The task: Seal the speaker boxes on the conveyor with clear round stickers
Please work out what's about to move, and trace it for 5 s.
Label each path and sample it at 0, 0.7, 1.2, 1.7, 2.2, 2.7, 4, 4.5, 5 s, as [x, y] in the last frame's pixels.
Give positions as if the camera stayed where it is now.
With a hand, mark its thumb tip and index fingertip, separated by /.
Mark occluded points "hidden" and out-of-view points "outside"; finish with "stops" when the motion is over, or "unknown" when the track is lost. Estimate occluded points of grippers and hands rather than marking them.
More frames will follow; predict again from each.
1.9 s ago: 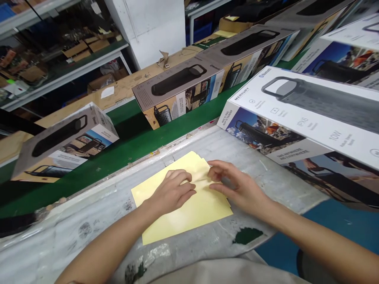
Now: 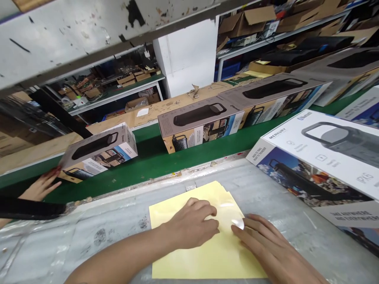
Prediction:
grey speaker box: [200, 124] [193, 121] [188, 125] [184, 127] [180, 129] [178, 130] [161, 140] [162, 141] [163, 136]
left hand: [217, 230]/[212, 227] [189, 138]/[190, 126] [183, 141]/[184, 130] [181, 142]/[182, 131] [178, 144]/[179, 132] [175, 144]/[176, 133] [142, 140]/[142, 135] [138, 142]/[139, 137] [137, 139]/[137, 135]
right hand: [251, 247]/[228, 230] [203, 131]/[200, 112] [191, 132]/[184, 118] [188, 133]/[181, 124] [185, 138]/[179, 123] [181, 140]/[177, 119] [134, 139]/[126, 132] [140, 135]/[132, 138] [152, 138]/[144, 139]

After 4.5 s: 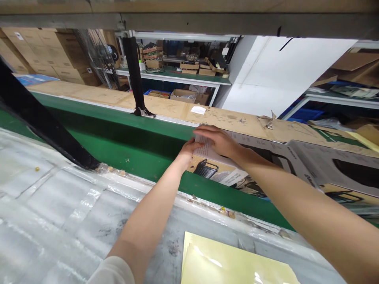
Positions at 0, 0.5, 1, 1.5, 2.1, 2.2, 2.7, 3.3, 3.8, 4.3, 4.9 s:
grey speaker box: [243, 164] [242, 158] [301, 196] [301, 196] [301, 196] [301, 196] [246, 158] [220, 159] [216, 159] [210, 154] [200, 154]
yellow sticker backing sheet: [236, 267] [236, 267] [236, 267] [236, 267] [236, 267] [236, 267] [236, 267] [236, 267] [236, 267] [236, 267] outside
right hand: [206, 136]/[194, 133] [220, 148]/[206, 142] outside outside outside outside outside [219, 129]/[222, 121] [214, 133]/[213, 124] [279, 207]/[275, 194] outside

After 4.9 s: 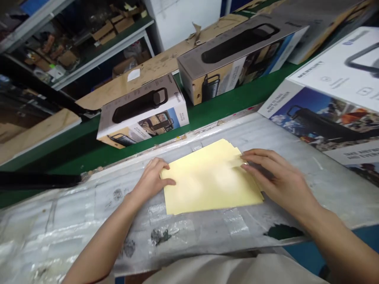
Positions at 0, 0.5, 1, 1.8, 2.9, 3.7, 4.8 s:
grey speaker box: [142, 113] [142, 113] [142, 113] [142, 113] [142, 113] [142, 113] [104, 132]
yellow sticker backing sheet: [210, 178] [119, 216] hidden hidden hidden hidden hidden
left hand: [173, 182]/[168, 171] [87, 238]/[84, 231] outside [173, 185]/[175, 180] [173, 184]/[176, 179] [172, 184]/[177, 183] [139, 114]/[130, 104]
right hand: [246, 166]/[240, 161] [215, 193]/[204, 184] [175, 208]/[175, 212] [178, 204]/[174, 211] [183, 200]/[178, 210] [177, 205]/[177, 213] [132, 105]/[135, 98]

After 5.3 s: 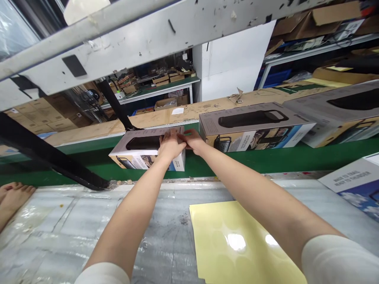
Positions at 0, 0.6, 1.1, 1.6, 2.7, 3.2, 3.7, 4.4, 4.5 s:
grey speaker box: [148, 150] [150, 154] [140, 161] stops
clear round sticker: hidden hidden hidden hidden hidden hidden hidden [209, 177] [224, 158]
left hand: [182, 144]/[177, 132] [187, 146]/[179, 155] [201, 210]/[203, 207] [201, 211]/[205, 209] [212, 238]/[202, 195] [212, 240]/[200, 192] [211, 240]/[199, 191] [209, 240]/[202, 193] [210, 236]/[207, 196]
right hand: [178, 134]/[182, 134] [219, 214]/[213, 210] [208, 234]/[211, 246] [210, 234]/[207, 245] [207, 221]/[186, 200] [209, 223]/[184, 207] [208, 222]/[186, 208] [215, 205]/[213, 178] [226, 187]/[226, 160]

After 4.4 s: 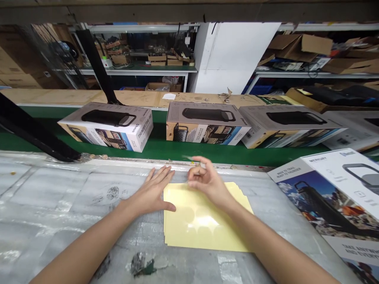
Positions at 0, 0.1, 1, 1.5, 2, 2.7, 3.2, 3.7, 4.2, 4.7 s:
grey speaker box: [206, 123] [206, 123] [202, 118] [198, 119] [195, 118] [181, 118] [181, 119] [183, 118] [183, 120] [180, 123]
clear round sticker: [187, 158] [203, 142] hidden hidden hidden hidden hidden hidden hidden hidden
left hand: [176, 211]/[177, 173] [177, 208]/[181, 176] [194, 130]/[197, 120] [192, 131]/[194, 120] [190, 130]/[190, 118] [161, 117]/[162, 111] [158, 117]/[159, 112] [153, 110]/[149, 108] [150, 112]/[154, 116] [181, 188]/[186, 186]
right hand: [187, 182]/[190, 159] [200, 168]/[205, 145] [209, 123]/[199, 112] [201, 124]/[192, 113] [193, 122]/[198, 99] [155, 108]/[156, 101] [157, 106]/[152, 103] [154, 115]/[148, 114] [198, 202]/[191, 202] [190, 206]/[185, 213]

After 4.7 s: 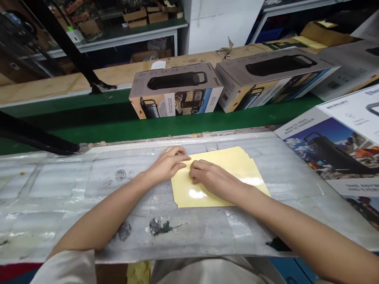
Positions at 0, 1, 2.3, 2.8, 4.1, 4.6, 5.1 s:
grey speaker box: [176, 90] [176, 90] [164, 101] [163, 110] [143, 102] [137, 106] [132, 110]
clear round sticker: hidden hidden [205, 102] [144, 55] hidden hidden hidden
left hand: [185, 160]/[189, 158] [182, 170]/[192, 171] [153, 75]/[155, 81] [142, 85]/[150, 86] [193, 85]/[190, 87] [184, 87]/[185, 88] [182, 85]/[183, 85]
right hand: [196, 175]/[192, 181] [199, 193]/[179, 182] [203, 113]/[202, 93] [151, 81]/[145, 58] [189, 84]/[195, 76] [177, 89]/[185, 81] [194, 130]/[179, 118]

